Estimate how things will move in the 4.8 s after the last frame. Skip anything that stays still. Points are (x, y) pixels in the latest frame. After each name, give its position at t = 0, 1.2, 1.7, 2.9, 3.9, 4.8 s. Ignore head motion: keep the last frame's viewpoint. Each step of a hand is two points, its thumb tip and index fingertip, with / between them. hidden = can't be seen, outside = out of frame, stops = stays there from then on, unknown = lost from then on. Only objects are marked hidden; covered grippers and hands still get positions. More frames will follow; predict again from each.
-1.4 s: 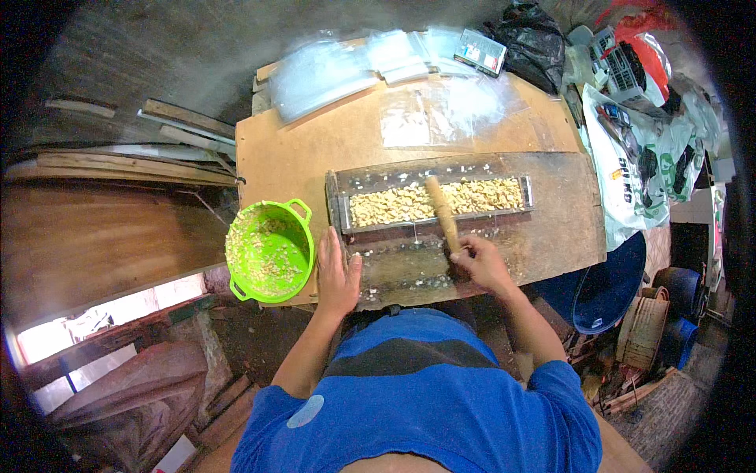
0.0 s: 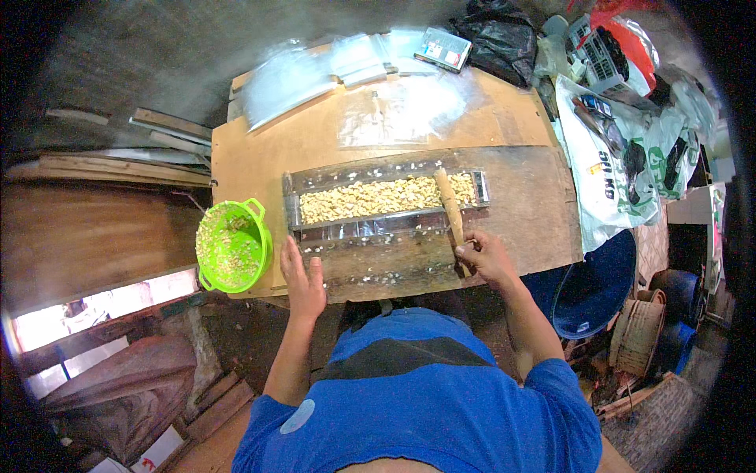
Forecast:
wooden stick: (454, 220) (457, 222) (462, 239) (488, 226) (485, 237) (508, 210)
right hand: (459, 251)/(461, 244) (462, 252)/(462, 245) (470, 271)/(473, 262) (490, 256)/(490, 248) (499, 274)/(500, 262) (510, 233)/(517, 227)

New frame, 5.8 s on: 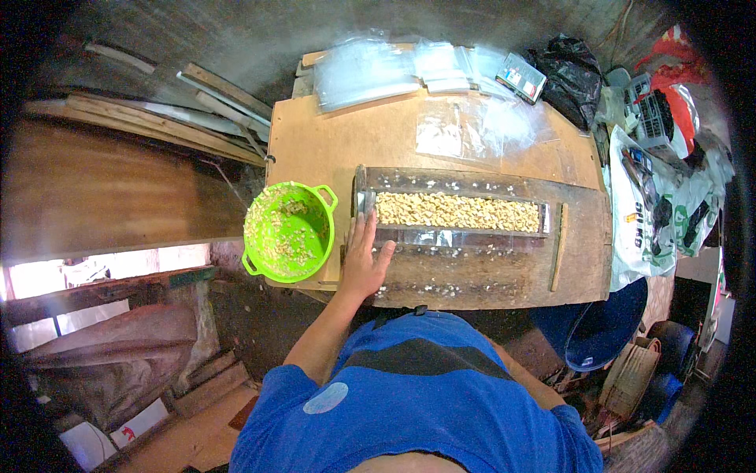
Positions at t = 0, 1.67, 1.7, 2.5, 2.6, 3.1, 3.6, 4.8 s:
right hand: (473, 339)/(470, 334) (487, 232)/(506, 207) (505, 229)/(529, 207) (500, 244)/(521, 220) (497, 248)/(516, 222) (504, 251)/(530, 221) (532, 229)/(532, 217) (480, 240)/(491, 213)

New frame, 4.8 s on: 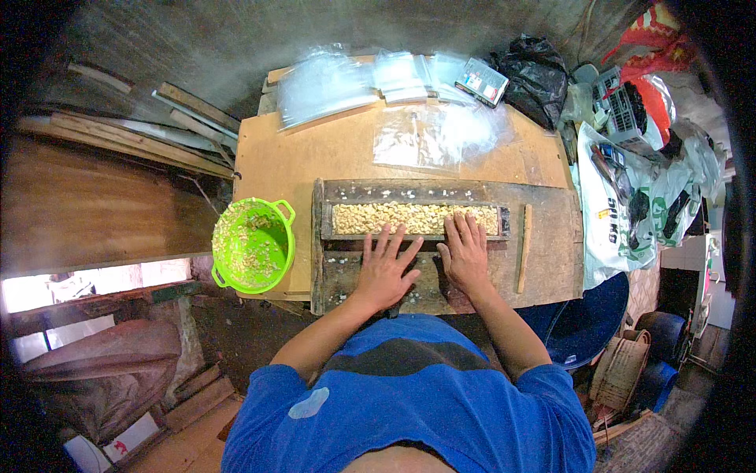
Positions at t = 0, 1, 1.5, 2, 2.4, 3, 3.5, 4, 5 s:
clear plastic wrapping sheet: (416, 220) (422, 221) (424, 220) (420, 220) (416, 216) (418, 218) (441, 220) (417, 220) (416, 219)
left hand: (417, 271)/(420, 238) (360, 268)/(343, 234) (370, 255)/(348, 219) (357, 251)/(338, 215) (366, 232)/(363, 197) (412, 224)/(412, 197) (428, 225)/(438, 209) (401, 231)/(410, 213) (387, 234)/(389, 211)
right hand: (440, 246)/(450, 219) (342, 241)/(338, 209) (361, 207)/(362, 179) (358, 230)/(351, 217) (394, 240)/(385, 224) (490, 233)/(491, 209) (487, 221)/(493, 198) (474, 232)/(475, 215) (471, 247)/(478, 223)

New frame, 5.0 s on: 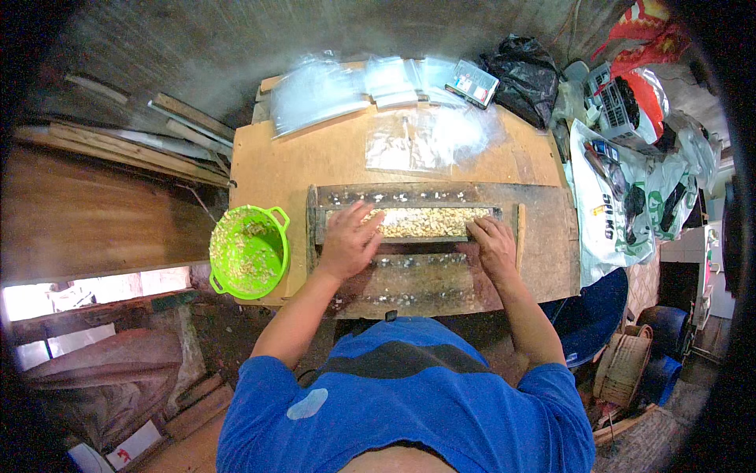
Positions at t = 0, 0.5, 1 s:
left hand: (380, 238)/(382, 215) (414, 262)/(424, 232) (409, 262)/(418, 232)
right hand: (465, 248)/(471, 224) (455, 271)/(455, 252) (444, 302)/(445, 283)

